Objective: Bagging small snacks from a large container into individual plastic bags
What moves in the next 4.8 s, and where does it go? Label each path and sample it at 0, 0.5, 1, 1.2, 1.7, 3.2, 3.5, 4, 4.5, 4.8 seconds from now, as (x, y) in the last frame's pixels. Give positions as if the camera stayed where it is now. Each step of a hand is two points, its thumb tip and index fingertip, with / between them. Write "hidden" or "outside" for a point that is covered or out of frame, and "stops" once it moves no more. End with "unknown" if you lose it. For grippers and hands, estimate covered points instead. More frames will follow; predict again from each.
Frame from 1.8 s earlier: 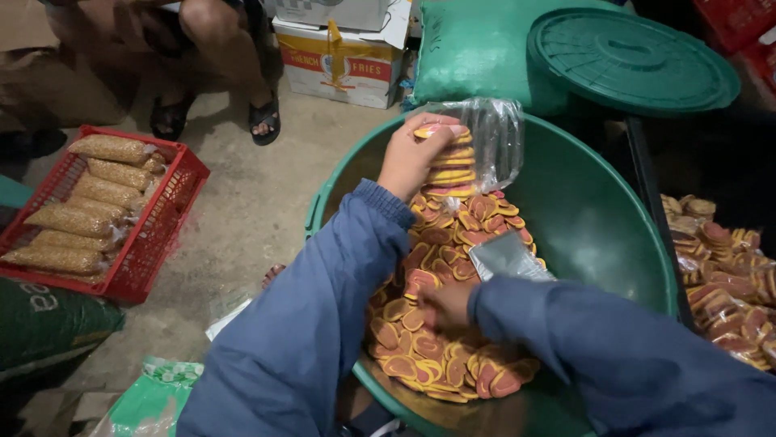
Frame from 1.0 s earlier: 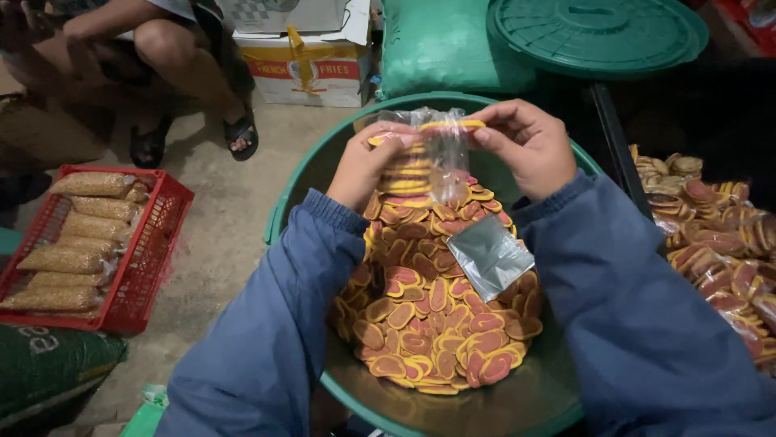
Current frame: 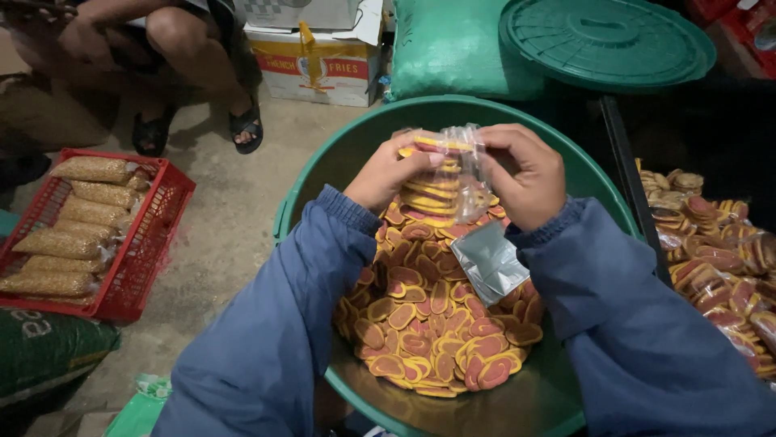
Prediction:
clear plastic bag of stacked snacks: (445, 176) (438, 186) (450, 188) (459, 185) (475, 175) (485, 186) (487, 192) (483, 197) (468, 199) (439, 216)
oval red and yellow snack: (443, 144) (433, 150) (444, 156) (443, 151) (460, 159) hidden hidden hidden hidden hidden
left hand: (448, 166)/(452, 147) (447, 159)/(454, 146) (451, 167)/(456, 151) (447, 157)/(450, 145) (456, 176)/(463, 146) (463, 202)/(465, 191) (469, 211)/(463, 197) (472, 215)/(446, 197) (473, 188)/(446, 162) (459, 180)/(446, 169)
right hand: (477, 156)/(478, 142) (466, 164)/(469, 152) (501, 151)/(489, 144) (513, 147)/(496, 150) (523, 141)/(500, 126) (507, 137)/(499, 139) (510, 136)/(500, 137) (524, 135)/(509, 147) (476, 155)/(471, 167) (469, 163)/(449, 173)

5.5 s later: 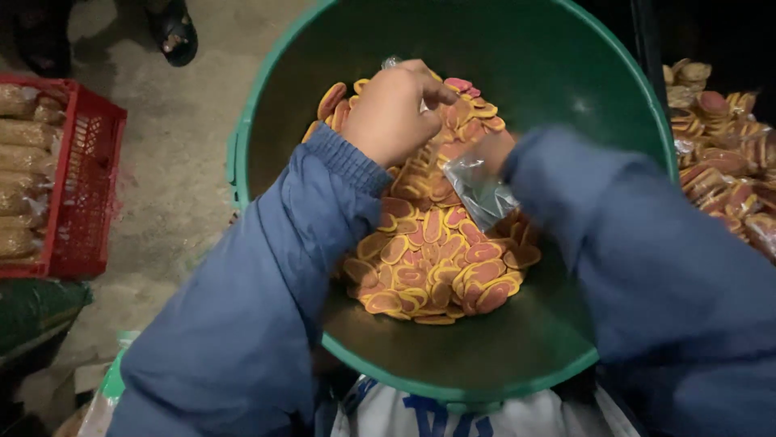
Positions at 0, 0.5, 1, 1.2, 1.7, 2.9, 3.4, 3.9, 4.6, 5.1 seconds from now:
clear plastic bag of stacked snacks: (422, 164) (414, 171) (413, 171) (413, 163) (426, 169) (431, 163) (422, 166) (420, 160) (422, 157) (439, 154)
oval red and yellow snack: hidden hidden (439, 240) (477, 158) hidden hidden hidden hidden hidden hidden
left hand: (432, 111)/(456, 100) (433, 118)/(465, 105) (439, 120)/(463, 111) (454, 115)/(470, 102) (448, 129)/(476, 102) (456, 118)/(465, 93) (451, 115)/(465, 92) (439, 106)/(451, 85) (440, 103)/(450, 84) (447, 113)/(467, 86)
right hand: (474, 168)/(476, 158) (478, 295)/(471, 290) (439, 241)/(416, 232) (497, 159)/(468, 141) (453, 136)/(448, 126) (449, 137)/(446, 127) (433, 145)/(437, 142) (463, 153)/(466, 146) (448, 166)/(455, 142) (449, 147)/(428, 124)

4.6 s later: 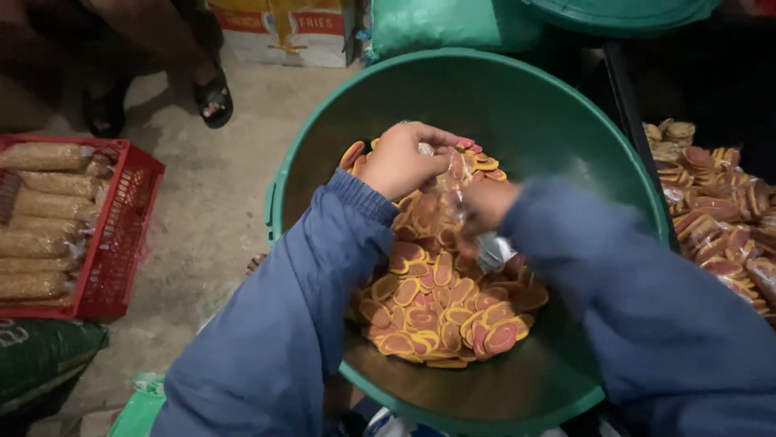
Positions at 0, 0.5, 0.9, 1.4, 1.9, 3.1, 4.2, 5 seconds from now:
clear plastic bag of stacked snacks: (433, 204) (447, 202) (441, 201) (489, 177) (494, 203) (489, 185) (494, 79) (522, 153)
left hand: (447, 160)/(455, 145) (453, 168)/(469, 146) (452, 165)/(466, 144) (479, 149)/(474, 134) (488, 150)/(475, 165) (468, 177)/(450, 181) (473, 128)/(436, 126) (524, 165)/(492, 133)
right hand: (455, 213)/(461, 193) (456, 196)/(437, 177) (455, 194)/(447, 183) (510, 150)/(508, 155) (533, 183)/(552, 174) (511, 189)/(543, 179) (515, 134)/(530, 131) (578, 118)/(547, 121)

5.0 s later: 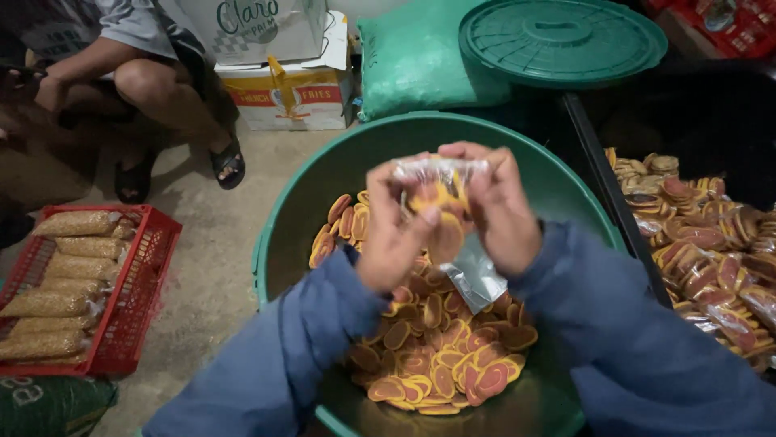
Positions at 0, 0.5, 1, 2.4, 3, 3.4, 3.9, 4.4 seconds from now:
clear plastic bag of stacked snacks: (439, 204) (442, 213) (441, 212) (432, 243) (421, 238) (442, 238) (422, 244) (420, 252)
left hand: (438, 213)/(415, 189) (449, 230)/(432, 212) (454, 227)/(442, 215) (429, 222)/(426, 206) (426, 225)/(425, 207) (443, 223)/(445, 212) (421, 211)/(414, 203) (418, 205)/(413, 202)
right hand: (474, 174)/(460, 176) (453, 206)/(448, 218) (451, 206)/(446, 217) (429, 214)/(429, 213) (430, 203)/(426, 201) (437, 199)/(439, 197) (425, 225)/(425, 217) (425, 233)/(430, 222)

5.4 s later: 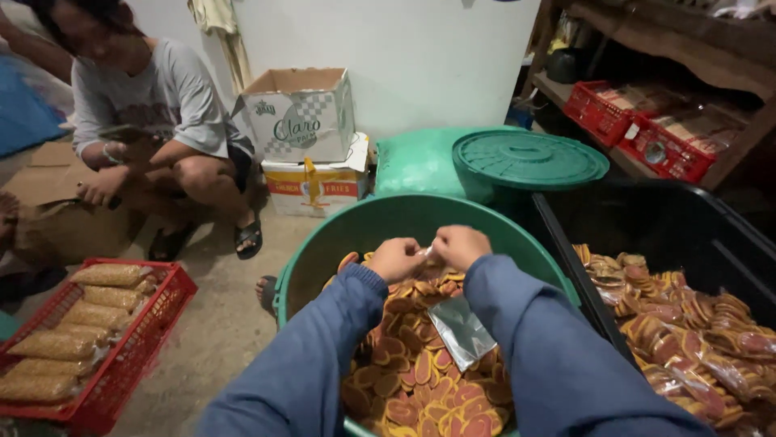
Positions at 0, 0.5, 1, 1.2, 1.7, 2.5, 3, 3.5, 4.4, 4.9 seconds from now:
clear plastic bag of stacked snacks: (430, 274) (431, 261) (420, 274) (425, 275) (414, 269) (413, 275) (421, 273) (418, 275) (479, 206) hidden
left hand: (425, 255)/(420, 257) (418, 248)/(416, 251) (418, 258)/(413, 244) (420, 256)/(416, 247) (415, 249)/(411, 243) (414, 245)/(414, 242) (415, 249)/(416, 253) (416, 252)/(413, 252) (413, 232)/(407, 220) (425, 248)/(423, 242)
right hand: (436, 240)/(442, 247) (444, 233)/(453, 243) (417, 250)/(420, 253) (420, 246)/(419, 252) (425, 239)/(418, 247) (417, 248)/(415, 243) (417, 251)/(419, 248) (418, 252)/(424, 253) (493, 212)/(497, 208) unknown

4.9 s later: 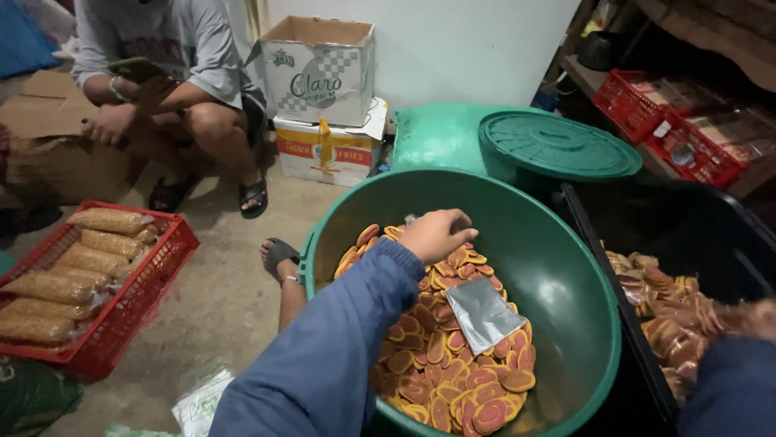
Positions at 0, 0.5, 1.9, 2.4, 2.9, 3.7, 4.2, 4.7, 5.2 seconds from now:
empty clear plastic bag: hidden hidden (477, 330) (480, 336) (487, 339) (464, 222) (450, 243) (447, 254) (454, 237)
left hand: (474, 233)/(469, 226) (467, 235)/(461, 232) (446, 263)/(439, 255) (442, 267)/(435, 258) (446, 264)/(437, 254) (451, 229)/(446, 218) (441, 229)/(442, 221) (451, 243)/(449, 231) (442, 220)/(441, 211)

